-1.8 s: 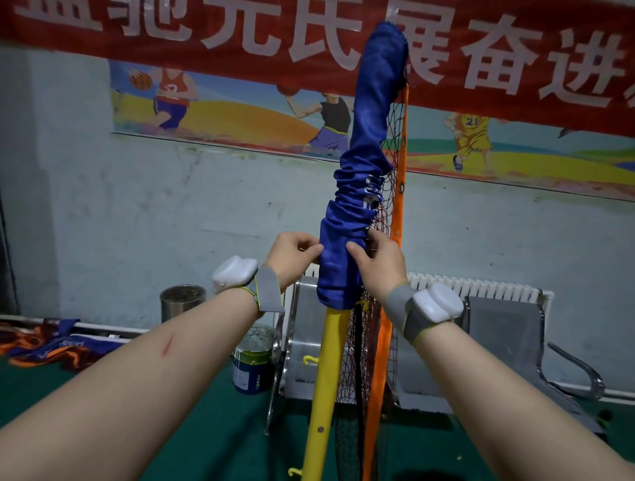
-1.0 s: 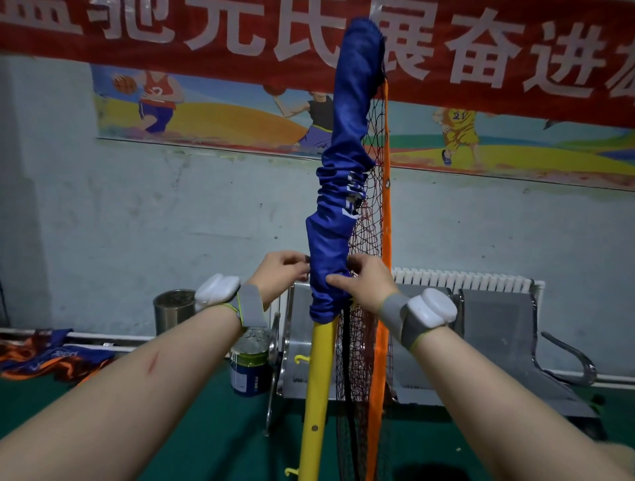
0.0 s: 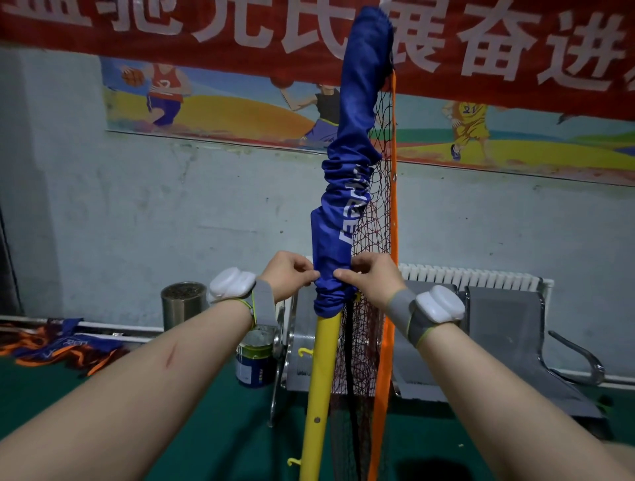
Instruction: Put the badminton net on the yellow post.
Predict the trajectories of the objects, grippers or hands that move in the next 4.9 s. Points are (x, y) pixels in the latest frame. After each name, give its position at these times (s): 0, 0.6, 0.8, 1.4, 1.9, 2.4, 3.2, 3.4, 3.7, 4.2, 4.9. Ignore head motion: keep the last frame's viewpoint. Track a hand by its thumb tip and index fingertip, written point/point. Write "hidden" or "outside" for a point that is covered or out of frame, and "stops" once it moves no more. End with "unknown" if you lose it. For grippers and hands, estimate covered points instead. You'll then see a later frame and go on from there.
badminton net with blue sleeve and orange trim: (349, 184) (349, 186) (349, 186) (348, 194) (346, 193) (346, 202) (343, 213) (343, 226) (341, 230) (341, 230) (340, 238)
left hand: (316, 272)/(316, 277) (309, 240)/(315, 245) (309, 244)/(313, 252) (308, 276)/(311, 281) (309, 241)/(314, 247) (312, 274)/(311, 278) (315, 250)/(315, 257) (316, 267)/(317, 274) (313, 266)/(315, 270) (315, 237)/(317, 241) (314, 252)/(316, 258)
right hand: (330, 270)/(344, 262) (335, 242)/(346, 237) (336, 245)/(350, 235) (335, 273)/(348, 262) (338, 237)/(354, 227) (336, 267)/(349, 257) (337, 243)/(352, 237) (336, 264)/(350, 257) (336, 268)/(350, 259) (337, 236)/(353, 229) (335, 260)/(351, 253)

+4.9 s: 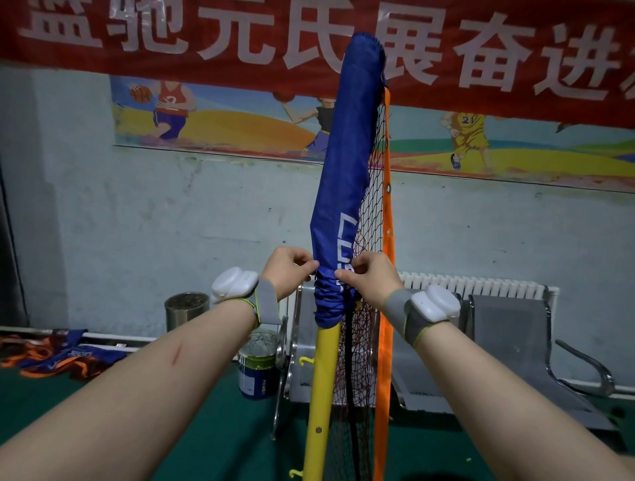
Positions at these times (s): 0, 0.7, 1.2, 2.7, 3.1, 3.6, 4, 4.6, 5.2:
left hand: (314, 261)/(316, 268) (313, 285)/(316, 275) (336, 314)/(338, 318) (353, 303)/(355, 305) (345, 296)/(352, 304) (347, 272)/(358, 278) (359, 286)/(355, 296) (348, 295)/(344, 302) (352, 287)/(349, 297)
right hand: (334, 269)/(350, 263) (371, 297)/(362, 292) (364, 329)/(361, 317) (358, 279)/(354, 284) (352, 294)/(349, 292) (354, 268)/(353, 275) (353, 268)/(363, 273) (356, 275)/(365, 278) (347, 300)/(355, 277)

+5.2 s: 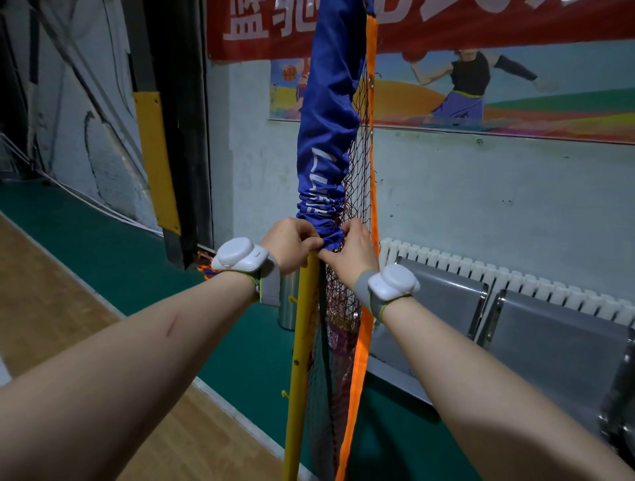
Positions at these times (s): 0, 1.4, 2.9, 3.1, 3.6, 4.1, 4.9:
badminton net with blue sleeve and orange trim: (324, 188) (325, 191) (325, 192) (324, 191) (327, 190) (333, 197) (334, 197)
left hand: (320, 236)/(316, 245) (330, 238)/(324, 247) (316, 271)/(315, 277) (306, 269)/(302, 275) (296, 259)/(297, 259) (293, 291)/(285, 295) (294, 277)/(294, 286)
right hand: (320, 249)/(341, 232) (339, 244)/(343, 236) (337, 271)/(339, 276) (333, 278)/(335, 283) (330, 272)/(334, 277) (327, 301)/(332, 303) (328, 286)/(331, 292)

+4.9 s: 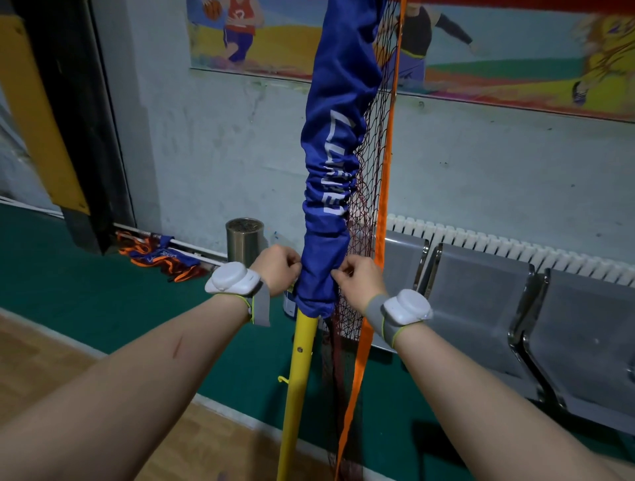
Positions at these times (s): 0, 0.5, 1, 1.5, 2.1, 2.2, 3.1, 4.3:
badminton net with blue sleeve and orange trim: (334, 169) (335, 169) (335, 173) (336, 176) (337, 182) (337, 185) (337, 187) (337, 190)
left hand: (295, 262)/(295, 271) (293, 260)/(301, 261) (295, 261)/(297, 268) (294, 269)/(300, 268) (296, 268)/(292, 277) (294, 273)/(289, 283) (305, 267)/(306, 265) (274, 282)/(279, 279)
right hand: (335, 268)/(338, 273) (333, 279)/(336, 280) (334, 264)/(333, 264) (332, 278)/(335, 279) (333, 277)/(335, 280) (331, 281)/(334, 284) (327, 273)/(336, 289) (315, 295)/(314, 310)

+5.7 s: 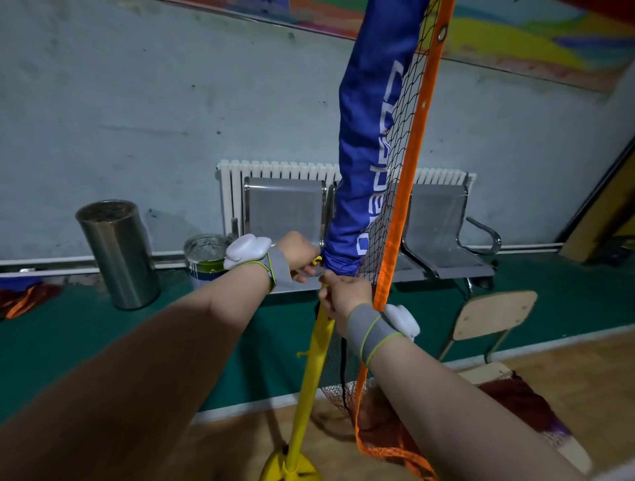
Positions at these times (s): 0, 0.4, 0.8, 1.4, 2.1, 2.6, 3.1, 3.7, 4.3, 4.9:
badminton net with blue sleeve and orange trim: (373, 147) (374, 144) (375, 145) (372, 144) (372, 141) (374, 145) (373, 140) (372, 144) (365, 137) (358, 146)
left hand: (320, 250)/(318, 262) (312, 252)/(313, 259) (318, 255)/(317, 256) (310, 248)/(308, 254) (313, 264)/(314, 264) (322, 253)/(312, 252) (305, 268)/(298, 265) (309, 295)/(301, 291) (318, 275)/(314, 277) (312, 296)/(307, 294)
right hand: (325, 273)/(322, 283) (322, 271)/(322, 271) (320, 267)/(320, 267) (311, 269)/(318, 270) (313, 267)/(316, 270) (318, 264)/(321, 268) (314, 271)/(317, 272) (318, 298)/(320, 305) (356, 269)/(352, 271) (348, 294)/(343, 297)

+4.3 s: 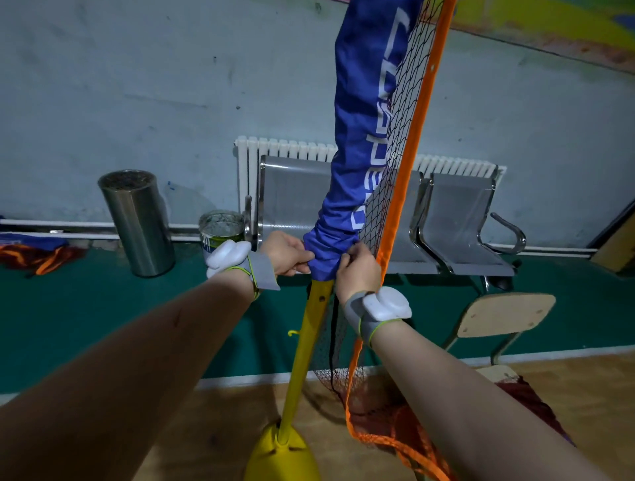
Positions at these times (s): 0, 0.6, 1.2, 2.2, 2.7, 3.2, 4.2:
badminton net with blue sleeve and orange trim: (371, 107) (365, 118) (363, 113) (362, 114) (360, 120) (362, 119) (364, 123)
left hand: (311, 254)/(305, 255) (304, 276)/(299, 272) (306, 252)/(305, 257) (305, 258)/(307, 266) (304, 272)/(303, 284) (312, 279)/(312, 273) (287, 287)/(302, 286)
right hand: (350, 251)/(347, 253) (341, 277)/(336, 279) (350, 250)/(344, 249) (349, 257)/(340, 258) (342, 267)/(341, 270) (336, 278)/(339, 281) (346, 273)/(333, 268)

